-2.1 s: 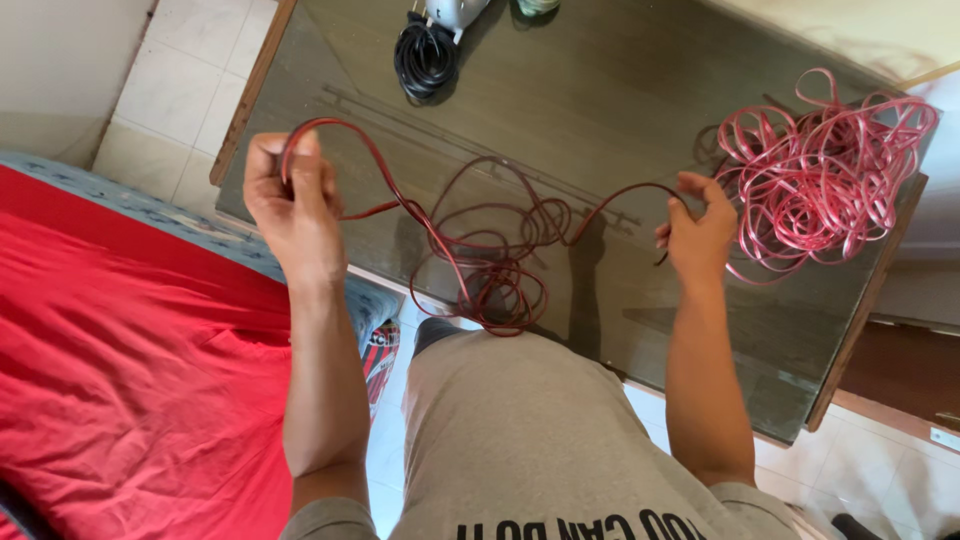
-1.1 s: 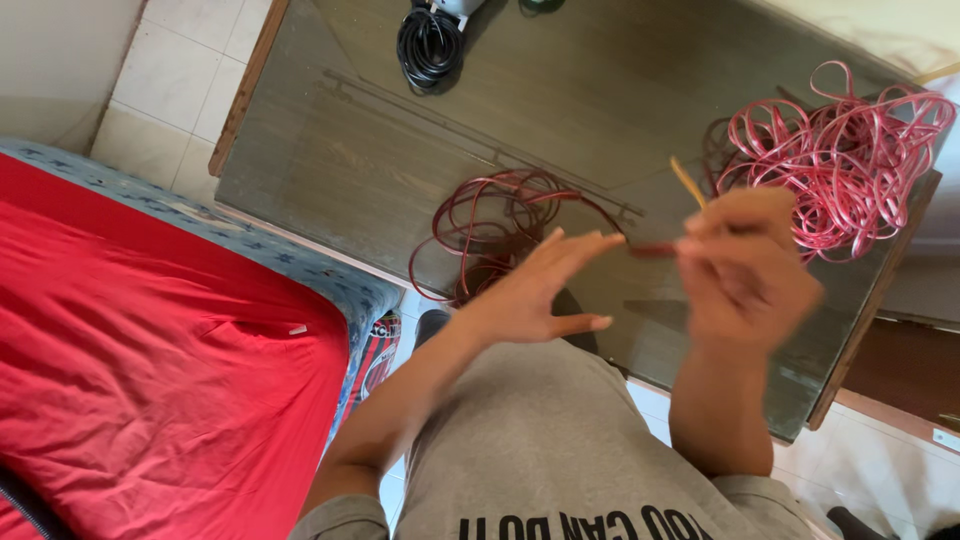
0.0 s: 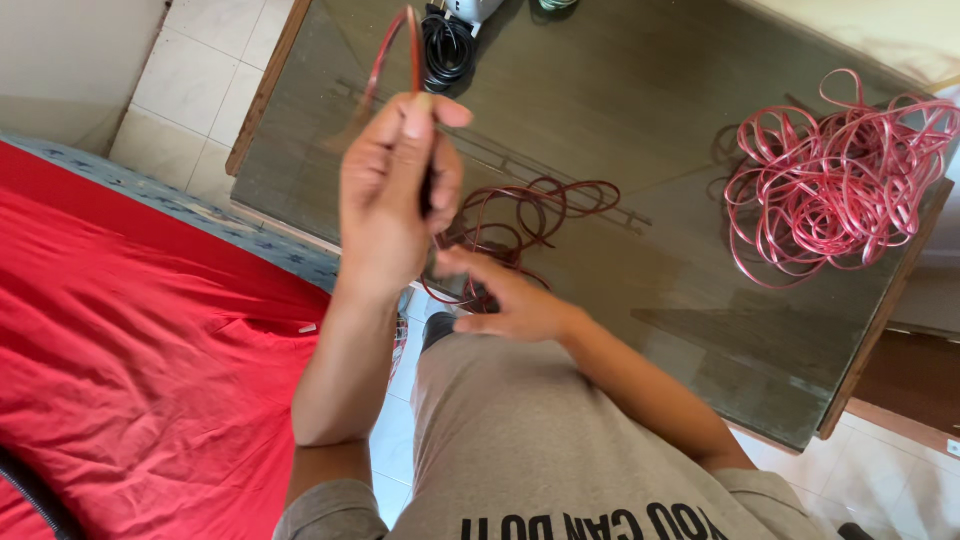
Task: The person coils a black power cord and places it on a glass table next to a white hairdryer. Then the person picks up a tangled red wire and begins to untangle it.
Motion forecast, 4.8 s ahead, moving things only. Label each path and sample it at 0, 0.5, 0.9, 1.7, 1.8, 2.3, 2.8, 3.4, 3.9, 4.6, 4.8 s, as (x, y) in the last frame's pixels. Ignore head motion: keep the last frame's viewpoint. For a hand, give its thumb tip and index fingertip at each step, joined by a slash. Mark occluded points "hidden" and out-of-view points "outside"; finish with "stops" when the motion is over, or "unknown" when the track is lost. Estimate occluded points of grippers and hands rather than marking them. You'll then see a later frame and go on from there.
dark red wire: (487, 233) (497, 234) (507, 247) (507, 227) (507, 219) (522, 235) (523, 227) (511, 213) (543, 200) (529, 222) (553, 216)
left hand: (404, 116)/(446, 126) (305, 143)/(335, 149) (350, 124)/(373, 133) (542, 233)/(562, 205) (543, 236)/(565, 219) (423, 180)/(449, 152) (298, 134)/(349, 124) (533, 199)/(557, 228) (285, 65)/(346, 96) (407, 111)/(452, 135) (515, 150)/(560, 202)
right hand: (465, 328)/(456, 279) (457, 319)/(450, 284) (542, 234)/(532, 239) (552, 259)/(549, 251) (550, 262)/(549, 251) (545, 257)/(543, 253) (549, 259)/(555, 256) (547, 254)/(553, 244) (687, 275)/(695, 264) (642, 248)/(670, 197) (553, 264)/(563, 218)

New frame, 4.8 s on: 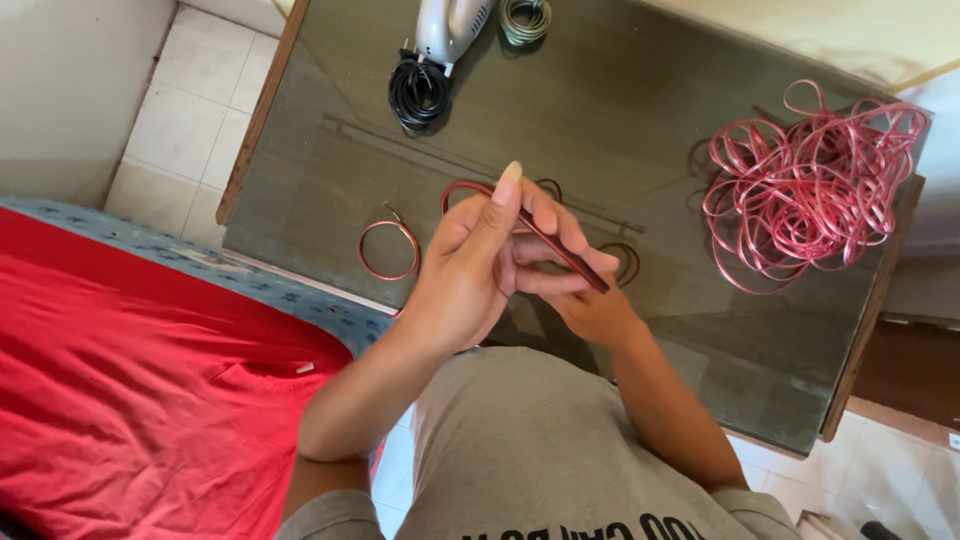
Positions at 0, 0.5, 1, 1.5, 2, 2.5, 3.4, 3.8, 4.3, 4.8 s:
dark red wire: (533, 228) (527, 232) (508, 227) (502, 222) (506, 222) (546, 265) (547, 283) (562, 257) (559, 241) (505, 264)
left hand: (485, 169)/(532, 215) (440, 151)/(483, 143) (569, 283)/(556, 265) (398, 171)/(382, 177) (347, 137)/(332, 152) (495, 240)/(521, 223) (553, 286)/(560, 267) (566, 260)/(536, 268) (592, 308)/(588, 269) (569, 274)/(573, 241)
right hand: (540, 274)/(547, 229) (572, 270)/(565, 261) (561, 286)/(563, 268) (565, 254)/(559, 215) (612, 261)/(594, 240) (633, 237)/(599, 242) (591, 319)/(565, 309) (628, 258)/(613, 276) (650, 241)/(605, 229) (561, 316)/(573, 233)

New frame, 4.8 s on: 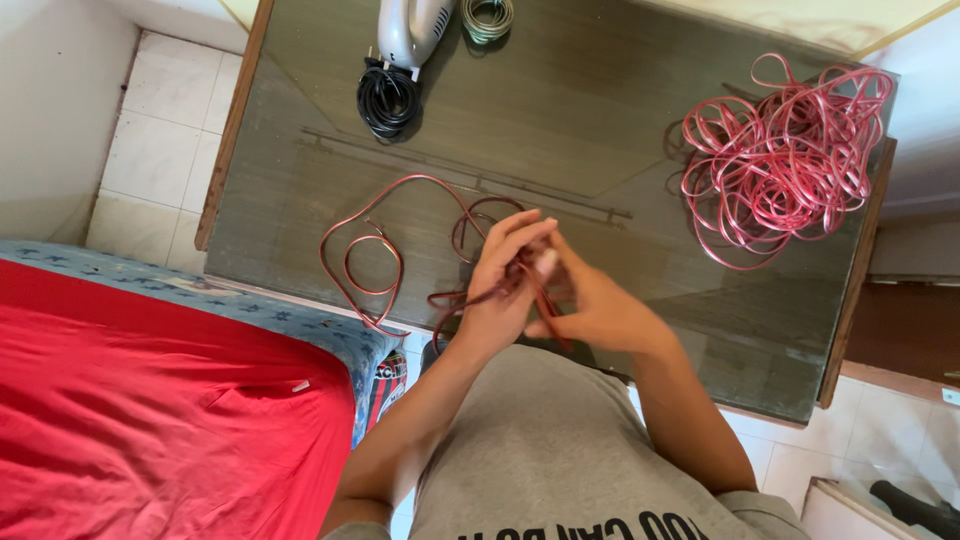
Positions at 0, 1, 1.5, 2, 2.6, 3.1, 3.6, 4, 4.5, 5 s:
dark red wire: (487, 262) (518, 253) (512, 262) (515, 251) (470, 236) (495, 241) (508, 246) (487, 254) (447, 249) (432, 247)
left hand: (551, 266)/(551, 232) (507, 325)/(524, 323) (489, 264)/(494, 238) (493, 236)/(494, 215) (526, 281)/(532, 239) (420, 197)/(410, 236) (488, 250)/(488, 229) (452, 268)/(454, 274) (558, 310)/(544, 282) (222, 247)/(239, 250)
right hand: (550, 308)/(553, 223) (777, 291)/(816, 213) (683, 237)/(688, 204) (528, 295)/(526, 275) (609, 291)/(606, 283) (619, 276)/(630, 269) (586, 318)/(609, 314) (628, 307)/(632, 292) (569, 302)/(570, 286) (627, 222)/(635, 221)

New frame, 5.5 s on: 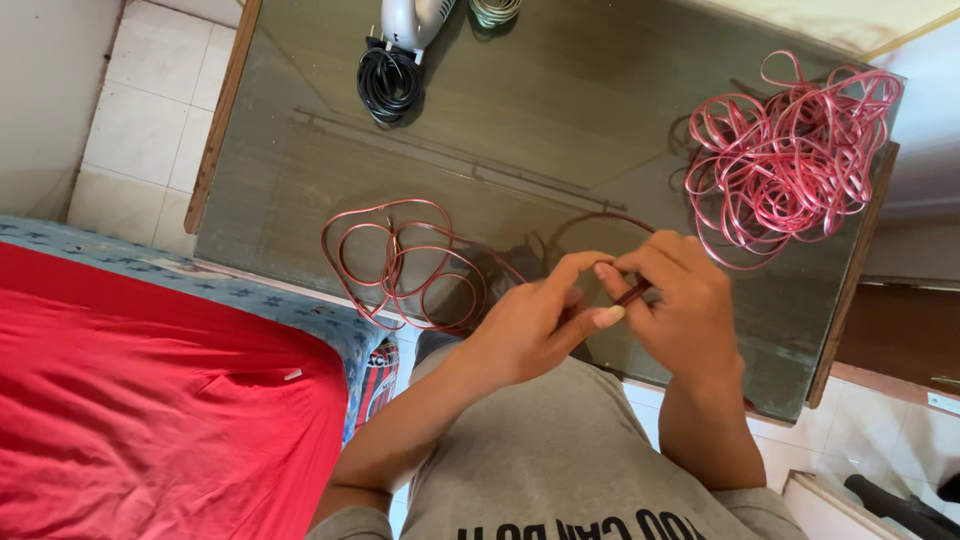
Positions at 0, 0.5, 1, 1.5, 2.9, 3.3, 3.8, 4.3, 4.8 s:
dark red wire: (435, 267) (468, 253) (451, 256) (439, 243) (468, 237) (430, 247) (481, 244) (462, 261) (463, 268)
left hand: (606, 314)/(601, 260) (425, 235)/(419, 243) (400, 188)/(392, 155) (574, 294)/(558, 276) (408, 176)/(408, 166) (588, 306)/(588, 280) (484, 201)/(485, 188) (615, 293)/(615, 262) (644, 336)/(648, 321)
right hand: (601, 269)/(623, 265) (627, 254)/(636, 239) (617, 275)/(613, 265) (609, 268)/(604, 247) (645, 292)/(651, 278) (586, 305)/(594, 291) (645, 288)/(608, 310) (668, 267)/(631, 267) (669, 300)/(638, 295)

